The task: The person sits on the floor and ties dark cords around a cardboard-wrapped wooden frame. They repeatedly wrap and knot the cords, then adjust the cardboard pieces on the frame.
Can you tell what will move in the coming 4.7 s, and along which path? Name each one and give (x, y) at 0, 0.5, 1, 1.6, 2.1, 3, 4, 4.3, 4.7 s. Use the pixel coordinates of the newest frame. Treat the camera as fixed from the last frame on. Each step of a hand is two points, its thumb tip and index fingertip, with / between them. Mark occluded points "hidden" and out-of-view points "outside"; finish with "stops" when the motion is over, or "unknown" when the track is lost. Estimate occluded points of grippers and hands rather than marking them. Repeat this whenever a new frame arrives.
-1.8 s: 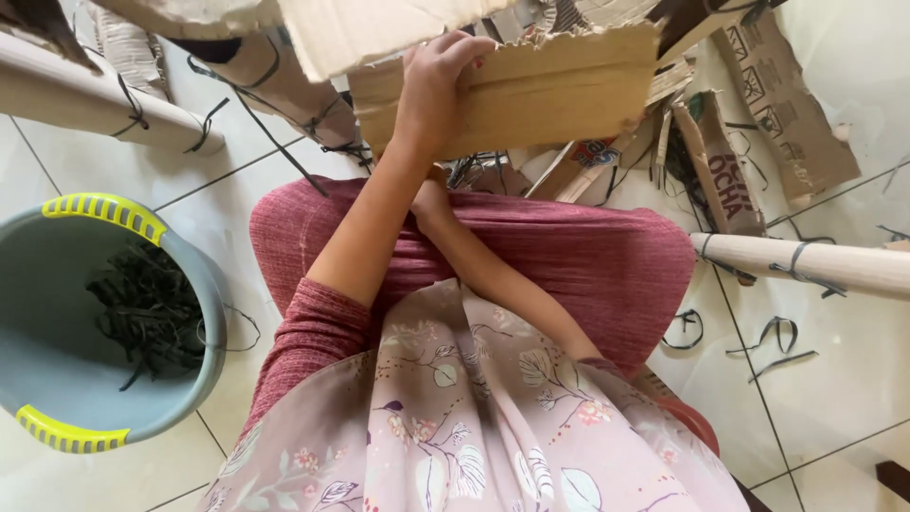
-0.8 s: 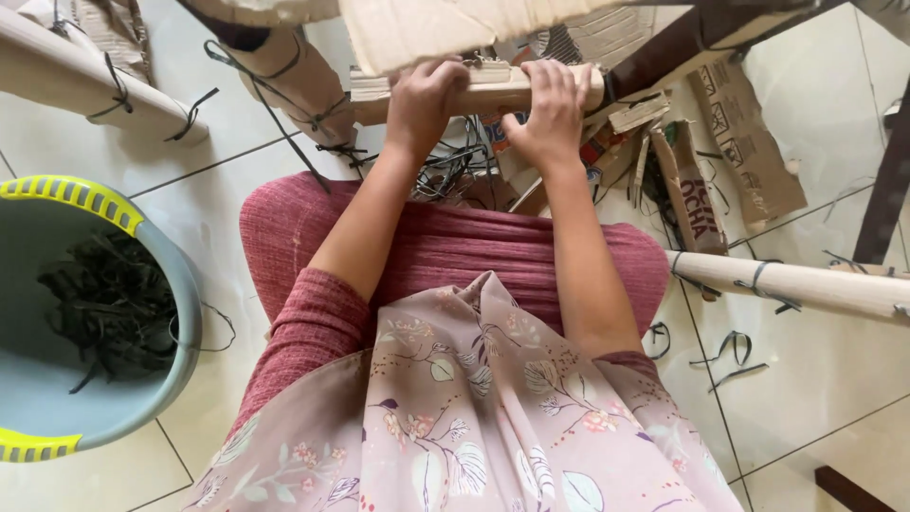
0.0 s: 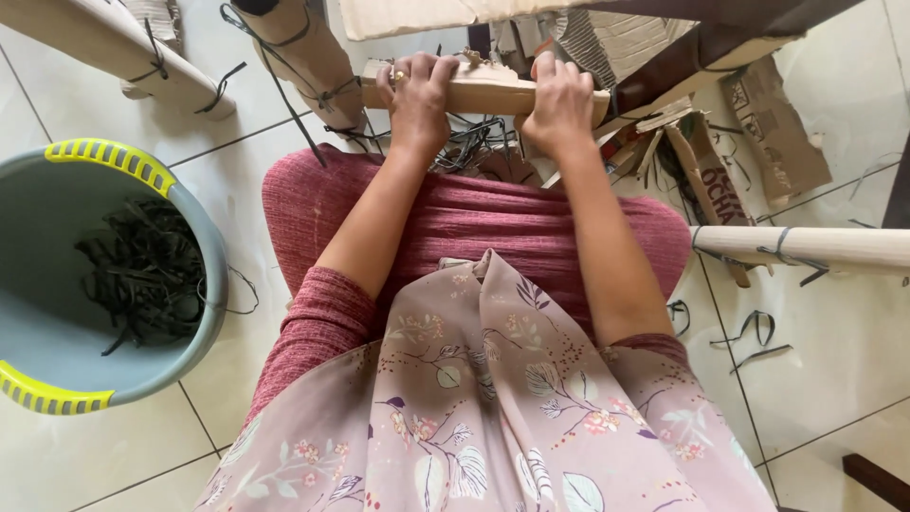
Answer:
plain brown cardboard strip: (488, 90) (495, 102) (497, 106) (490, 92) (488, 88) (486, 88) (488, 85) (490, 87) (499, 91)
dark cord: hidden hidden hidden (462, 151) (468, 123) (459, 103) (473, 102) (471, 99) (478, 106)
left hand: (420, 112)/(454, 67) (437, 113)/(447, 108) (443, 122)/(448, 118) (463, 131)/(461, 60) (461, 124)/(475, 72) (465, 67)/(459, 71) (471, 71)/(465, 56) (493, 102)/(459, 56) (497, 102)/(448, 89)
right hand: (547, 112)/(539, 77) (462, 180)/(459, 171) (452, 152)/(458, 144) (455, 164)/(459, 172) (486, 130)/(480, 125) (505, 147)/(502, 138) (472, 118)/(479, 121) (472, 125)/(489, 122) (478, 134)/(498, 116)

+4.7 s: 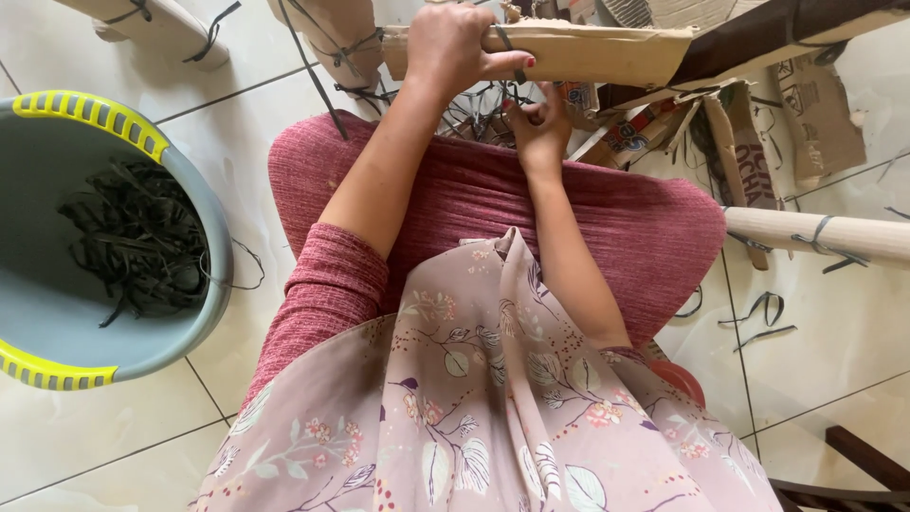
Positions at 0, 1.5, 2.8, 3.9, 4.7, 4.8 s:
dark cord: (510, 67) (525, 85) (535, 78) (506, 71) (539, 56) (540, 47)
left hand: (534, 64)/(479, 46) (522, 67)/(512, 73) (518, 62)/(520, 61) (506, 27)/(505, 30) (523, 58)/(528, 50) (523, 55)/(527, 46)
right hand: (508, 99)/(531, 80) (547, 99)/(538, 96) (551, 115)/(566, 133) (511, 136)/(510, 122) (554, 79)/(549, 81) (541, 89)/(534, 95)

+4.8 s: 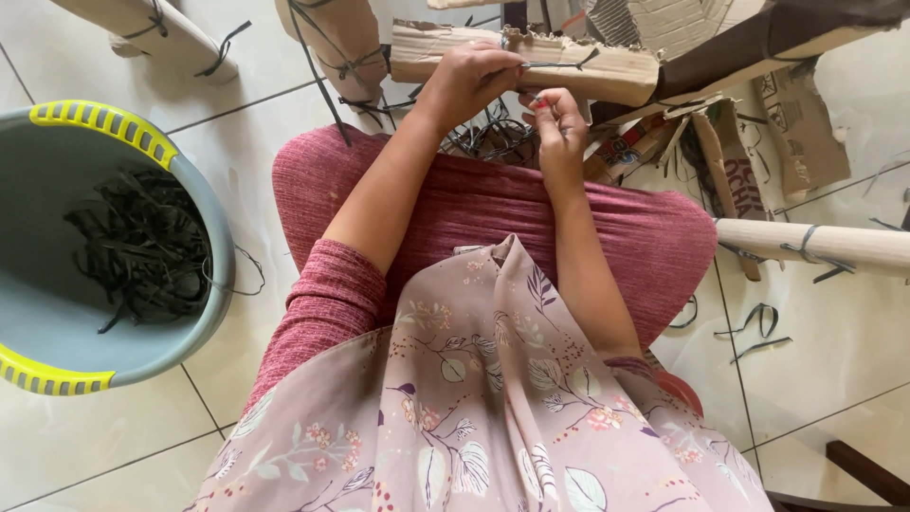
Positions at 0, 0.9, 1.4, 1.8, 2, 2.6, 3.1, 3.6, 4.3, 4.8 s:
dark cord: (537, 67) (515, 59) (508, 62) (509, 79) (507, 82) (511, 72) (499, 70) (499, 67) (499, 71) (506, 65)
left hand: (522, 74)/(525, 66) (517, 56)/(512, 61) (496, 71)/(504, 15) (494, 79)/(508, 61) (505, 95)/(520, 72) (515, 29)/(508, 44) (470, 27)/(466, 53) (496, 44)/(476, 40) (481, 46)/(500, 49) (500, 61)/(504, 58)
right hand: (538, 106)/(532, 111) (511, 76)/(512, 72) (517, 73)/(512, 64) (510, 76)/(506, 82) (515, 75)/(509, 80) (520, 80)/(527, 96) (532, 114)/(531, 135) (524, 101)/(533, 118) (532, 105)/(538, 129) (559, 72)/(549, 96)

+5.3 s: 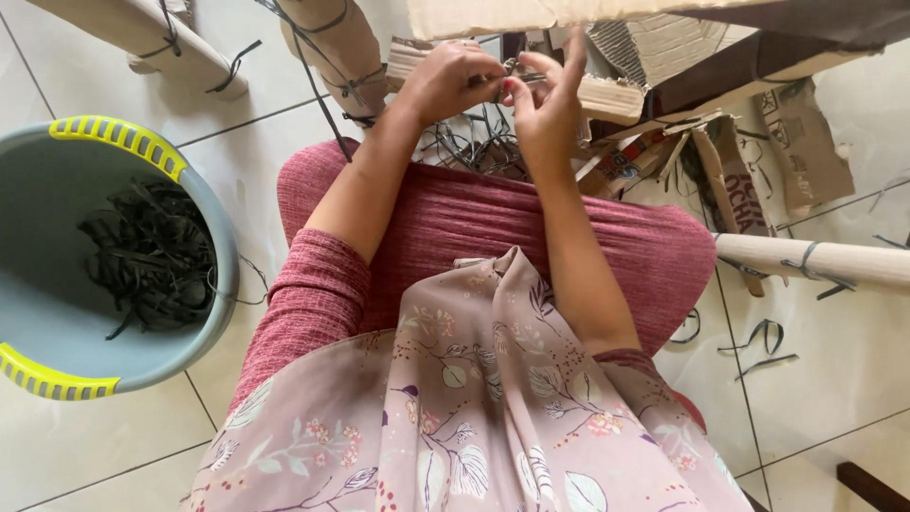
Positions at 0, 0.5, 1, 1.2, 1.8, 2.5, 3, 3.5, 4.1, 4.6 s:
dark cord: (510, 70) (498, 84) stops
dark cord: hidden hidden hidden hidden hidden (482, 147) (500, 166) (544, 145) (546, 149) (536, 155)
left hand: (504, 84)/(502, 92) (487, 90)/(500, 48) (495, 79)/(497, 82) (502, 92)/(498, 84) (475, 65)/(474, 65) (474, 209)/(467, 214) (492, 184)/(486, 163) (533, 170)/(539, 157) (530, 163)/(535, 176) (492, 171)/(512, 152)
right hand: (513, 78)/(580, 26) (505, 82)/(507, 70) (506, 79)/(501, 84) (505, 79)/(503, 78) (515, 115)/(513, 113) (470, 151)/(482, 160) (510, 164)/(513, 164) (552, 145)/(548, 142) (558, 156)/(556, 152) (574, 161)/(553, 164)

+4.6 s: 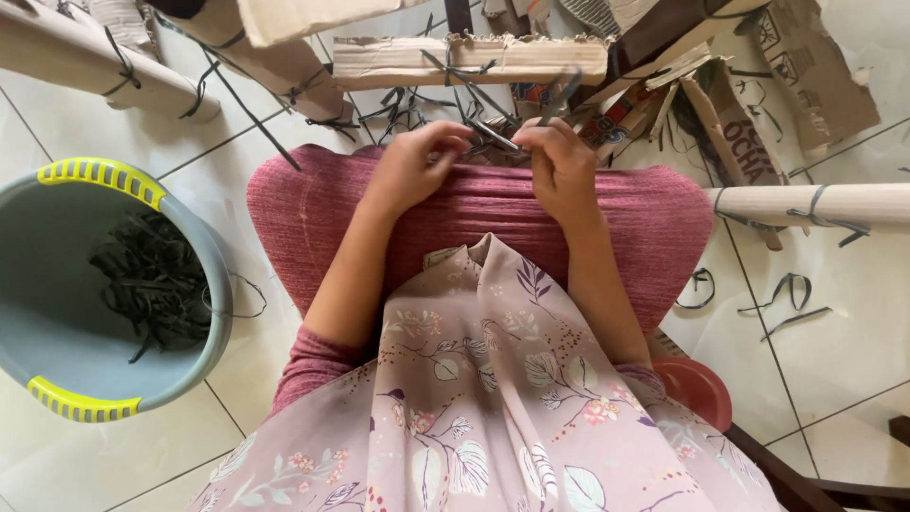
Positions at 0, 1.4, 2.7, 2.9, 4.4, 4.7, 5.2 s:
dark cord: (495, 135) (565, 102) (571, 96) (571, 101) (568, 48) (558, 65) (564, 48)
left hand: (455, 158)/(471, 136) (568, 69)/(568, 38) (551, 81)/(578, 71) (565, 84)/(570, 82) (555, 64)/(563, 5) (549, 65)/(565, 13) (569, 32)/(578, 42)
right hand: (534, 136)/(512, 142) (549, 118)/(556, 115) (567, 116)/(561, 120) (571, 117)/(570, 127) (571, 73)/(574, 56) (559, 79)/(553, 77) (571, 75)/(572, 66)

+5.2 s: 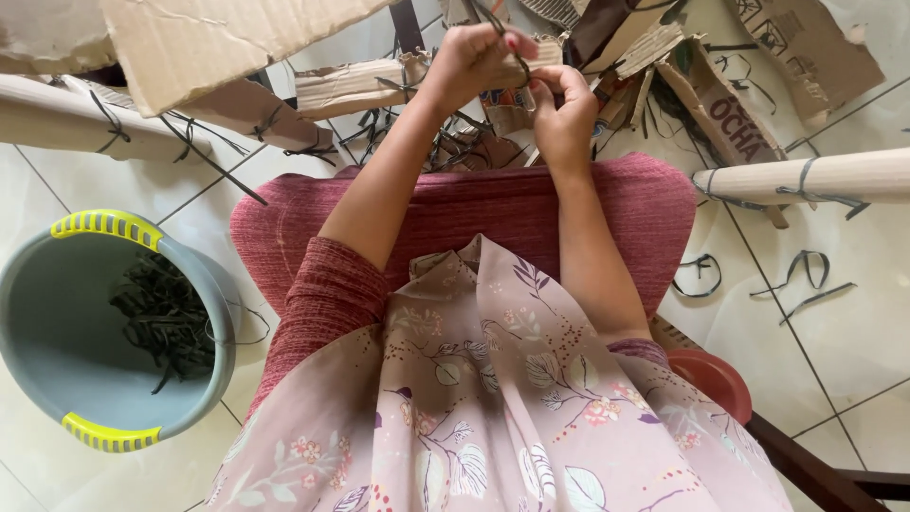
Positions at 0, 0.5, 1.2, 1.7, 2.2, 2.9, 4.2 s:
dark cord: (518, 57) (521, 69) (523, 90) (527, 82) (521, 63) (514, 72) (514, 74)
left hand: (518, 41)/(530, 50) (506, 11)/(519, 35) (525, 59)/(529, 70) (525, 86)/(522, 84) (522, 64)/(500, 82) (504, 81)/(510, 12) unknown
right hand: (529, 81)/(529, 73) (533, 112)/(532, 126) (529, 113)/(522, 116) (540, 72)/(530, 82) (517, 83)/(524, 75) (527, 68)/(520, 61) (514, 141)/(512, 137)

